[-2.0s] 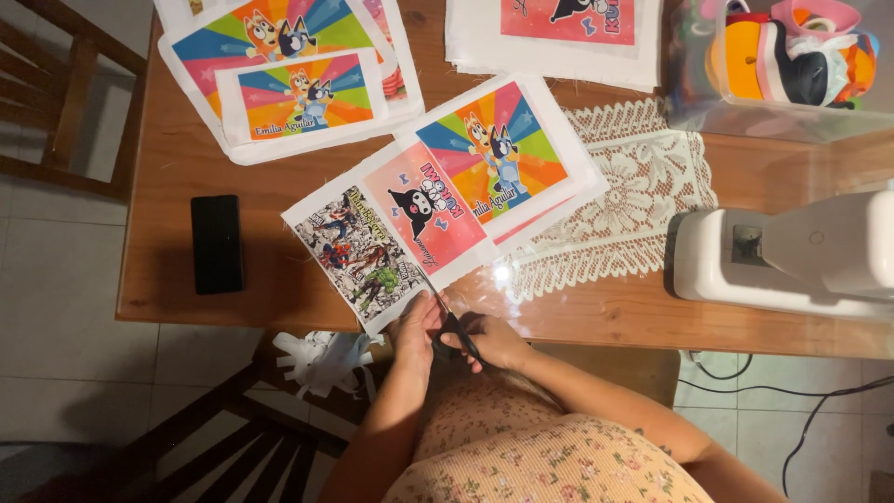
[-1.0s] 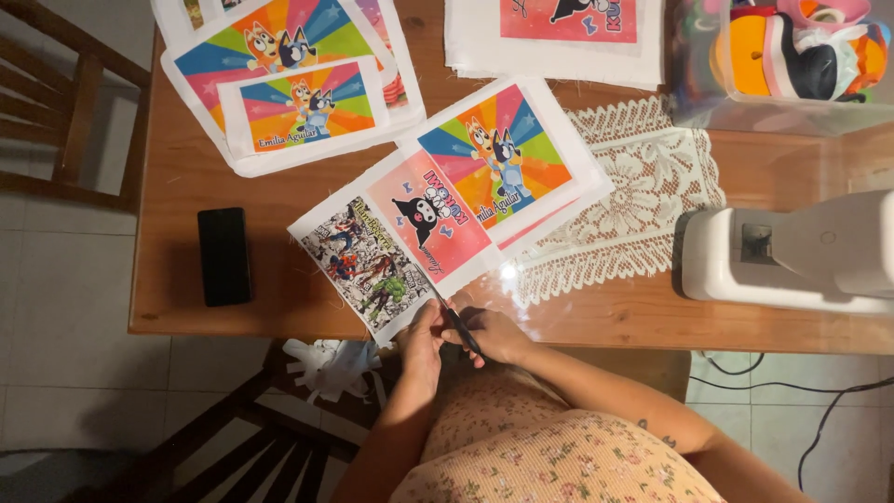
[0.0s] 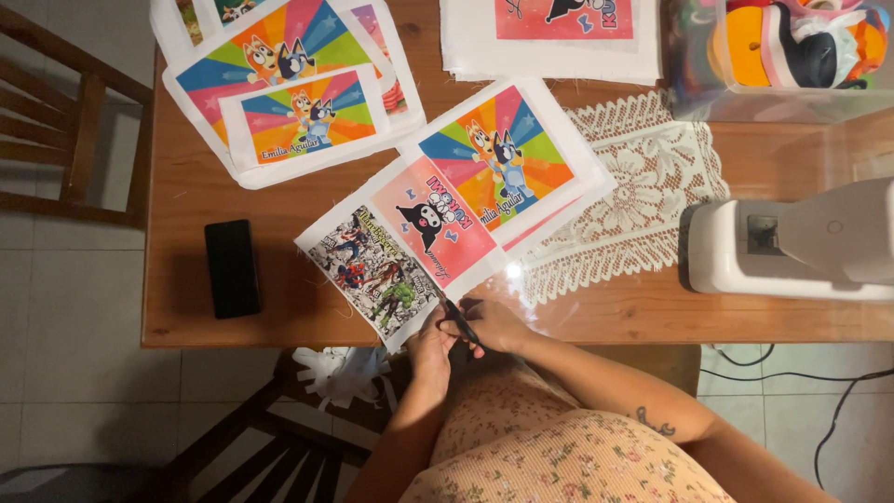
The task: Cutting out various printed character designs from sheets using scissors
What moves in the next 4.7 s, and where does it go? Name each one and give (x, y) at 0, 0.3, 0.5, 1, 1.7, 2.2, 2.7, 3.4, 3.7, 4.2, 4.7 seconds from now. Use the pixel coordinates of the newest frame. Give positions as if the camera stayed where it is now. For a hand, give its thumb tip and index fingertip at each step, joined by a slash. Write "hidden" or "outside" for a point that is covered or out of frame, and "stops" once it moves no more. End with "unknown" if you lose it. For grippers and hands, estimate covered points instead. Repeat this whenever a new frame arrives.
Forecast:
black-handled scissors: (450, 307) (448, 304) (447, 301) (442, 296) (431, 287) (423, 281) (416, 272) (408, 264) (404, 257) (396, 245) (391, 237)
right hand: (452, 326)/(460, 337) (444, 323)/(456, 335) (449, 314)/(460, 326) (436, 316)/(450, 328) (416, 302)/(440, 313) (410, 299)/(431, 309) (415, 289)/(426, 301) (404, 281)/(416, 290) (399, 277)/(411, 288) (387, 264)/(410, 280) (387, 259)/(406, 271)

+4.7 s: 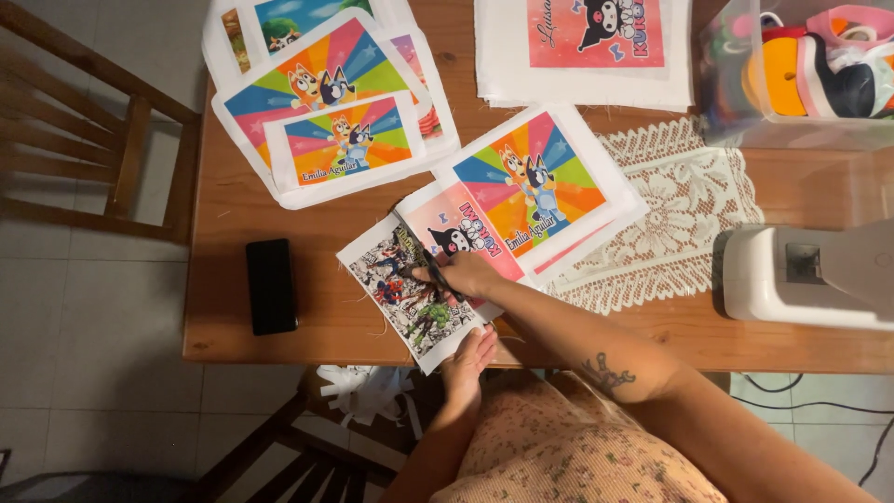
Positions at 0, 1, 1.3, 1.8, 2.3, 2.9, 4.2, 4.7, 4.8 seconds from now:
black-handled scissors: (425, 256) (415, 236) (432, 226) (571, 221) (577, 228) (574, 229) (587, 234) (628, 280) (623, 281)
superhero comic print: (411, 293) (416, 293) (421, 294) (428, 302) (368, 156) (361, 146) stops
small pink Kuromi print: (462, 233) (462, 233) (462, 233) (462, 233) (462, 233) (464, 249) (331, 104) stops
left hand: (478, 329)/(482, 326) (483, 332)/(489, 329) (511, 363)/(515, 364) (402, 251)/(377, 229) (328, 124)/(311, 119) (422, 229)/(411, 206) (447, 187)/(445, 163) (508, 278)/(511, 256) (506, 271)/(510, 257)
right hand: (421, 277)/(438, 290) (406, 255)/(435, 271) (446, 249)/(466, 254) (587, 251)/(602, 233) (593, 258)/(607, 238) (590, 260)/(604, 240) (602, 267)/(618, 251) (622, 306)/(624, 321) (617, 308)/(618, 321)

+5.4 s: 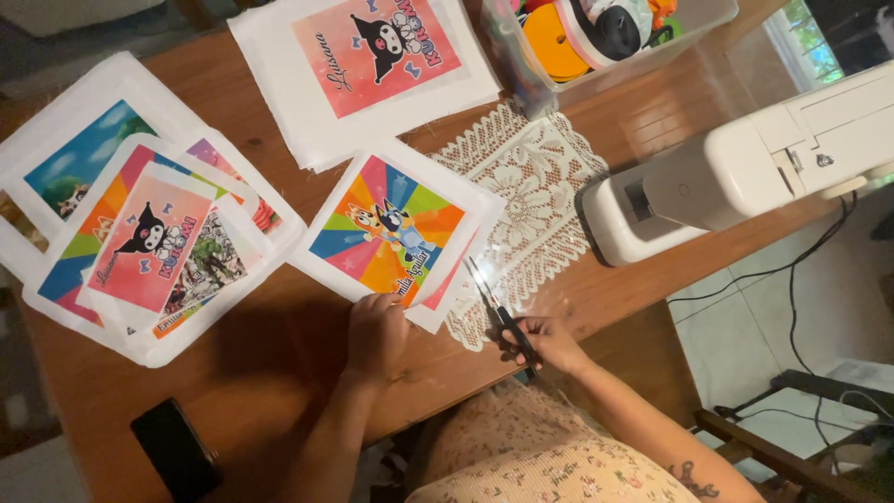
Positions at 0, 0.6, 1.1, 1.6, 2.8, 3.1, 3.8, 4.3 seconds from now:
black-handled scissors: (499, 310) (501, 311) (484, 239) (409, 241) (442, 393) (454, 423) (416, 447) (408, 451)
square rainbow Bluey print: (387, 232) (382, 226) (347, 353) (346, 354) (333, 336) (334, 331) stops
left hand: (401, 317)/(403, 317) (369, 293)/(368, 287) (349, 434)/(347, 418) (370, 402)/(336, 372) (340, 410)/(335, 399) (364, 401)/(372, 405) (365, 410)/(367, 410) (369, 418)/(370, 416)
right hand: (507, 337)/(515, 342) (506, 337)/(517, 344) (488, 267)/(493, 265) (444, 245)/(432, 221) (460, 427)/(468, 425) (469, 450)/(485, 454) (424, 474)/(445, 468) (415, 481)/(438, 473)

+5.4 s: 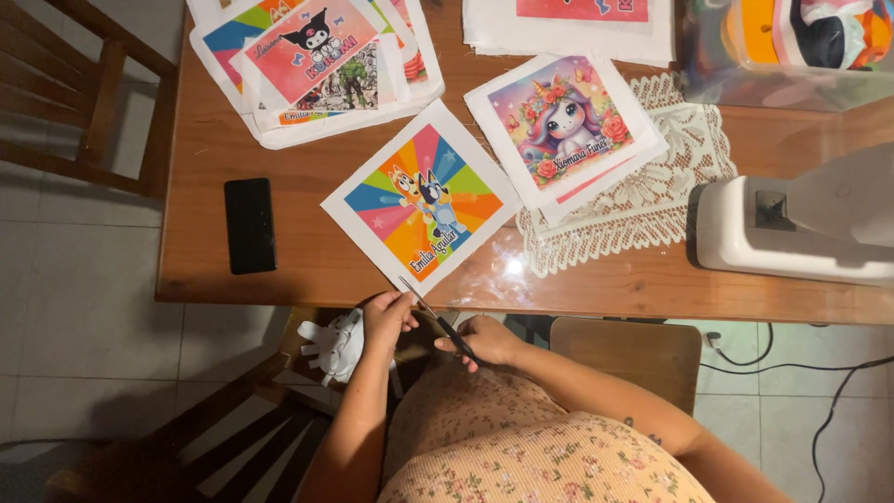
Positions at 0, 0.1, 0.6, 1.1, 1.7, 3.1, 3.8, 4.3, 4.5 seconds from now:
black-handled scissors: (439, 320) (441, 321) (433, 318) (429, 315) (424, 311) (402, 295) (391, 286) (385, 283) (382, 280)
left hand: (412, 296)/(411, 298) (412, 295)/(410, 298) (412, 300)/(412, 304) (415, 306)/(416, 308) (418, 308)/(420, 309) (411, 321)/(418, 308) (413, 319)/(424, 326) stops
right hand: (433, 349)/(458, 359) (434, 350)/(461, 360) (431, 348)/(456, 357) (425, 347)/(451, 355) (418, 340)/(445, 346) (408, 324)/(419, 331) (403, 313)/(410, 322) (396, 306)/(404, 315) (393, 303)/(402, 312)

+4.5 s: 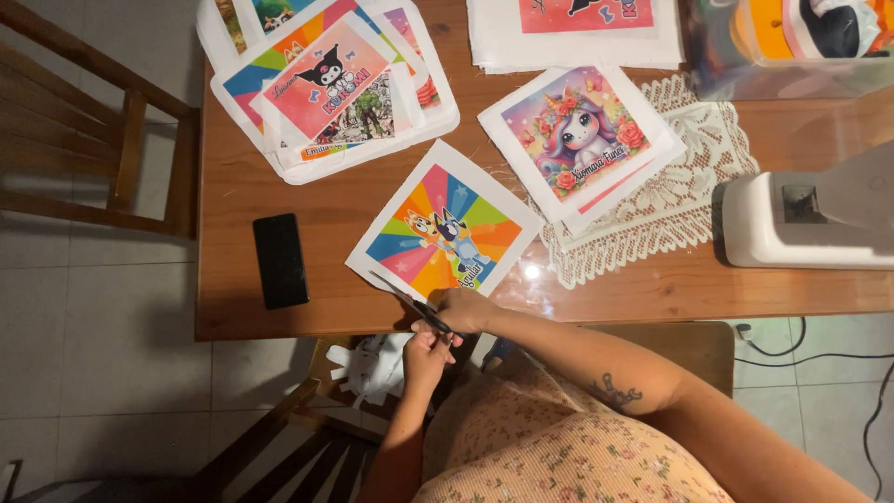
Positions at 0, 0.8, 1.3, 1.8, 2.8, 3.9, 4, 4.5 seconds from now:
black-handled scissors: (415, 303) (403, 294) (396, 290) (389, 287) (378, 283) (509, 208) (504, 202) (527, 252)
white trimmed edge strip: hidden (375, 280) (388, 293) (397, 299) (414, 311) (398, 354) hidden hidden
left hand: (448, 333)/(454, 339) (447, 327)/(449, 335) (447, 333)/(447, 329) (449, 334)/(450, 335) (450, 337)/(453, 341) (413, 382)/(417, 385) (429, 353)/(435, 342) (374, 299)/(371, 263)
right hand: (428, 325)/(437, 333) (408, 318)/(424, 326) (406, 312)/(420, 321) (403, 305)/(410, 313) (395, 303)/(402, 312) (507, 224)/(508, 203) (510, 227)/(510, 201) (522, 278)/(530, 261)

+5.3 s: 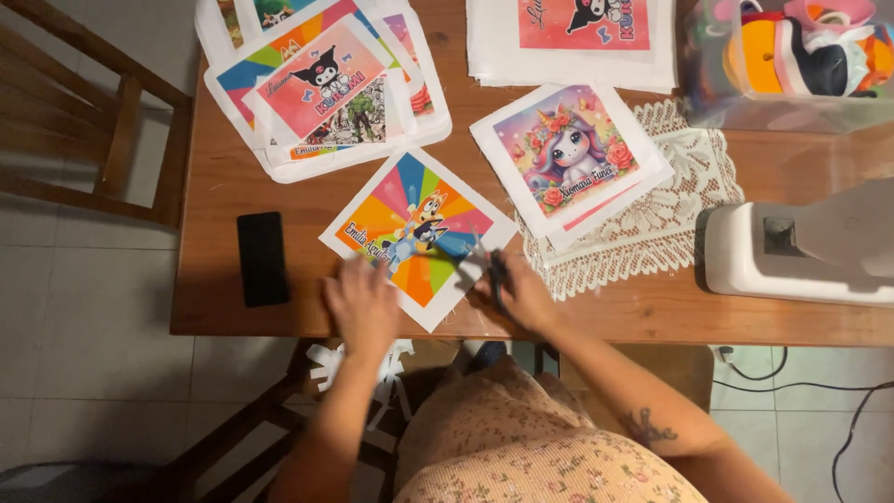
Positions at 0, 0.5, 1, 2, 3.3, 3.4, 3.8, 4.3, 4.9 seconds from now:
black-handled scissors: (492, 265) (483, 314) (517, 340) (468, 344) stops
left hand: (393, 291)/(382, 263) (407, 293)/(398, 264) (374, 285)/(365, 248) (407, 323)/(397, 323) (426, 319)/(425, 329) (426, 320)/(425, 329) (426, 321)/(423, 328) (427, 323)/(425, 332) (431, 328)/(428, 340)
right hand: (476, 291)/(488, 263) (468, 335)/(476, 317) (518, 374)/(532, 374) (473, 372)/(492, 374) (463, 373)/(484, 374) stops

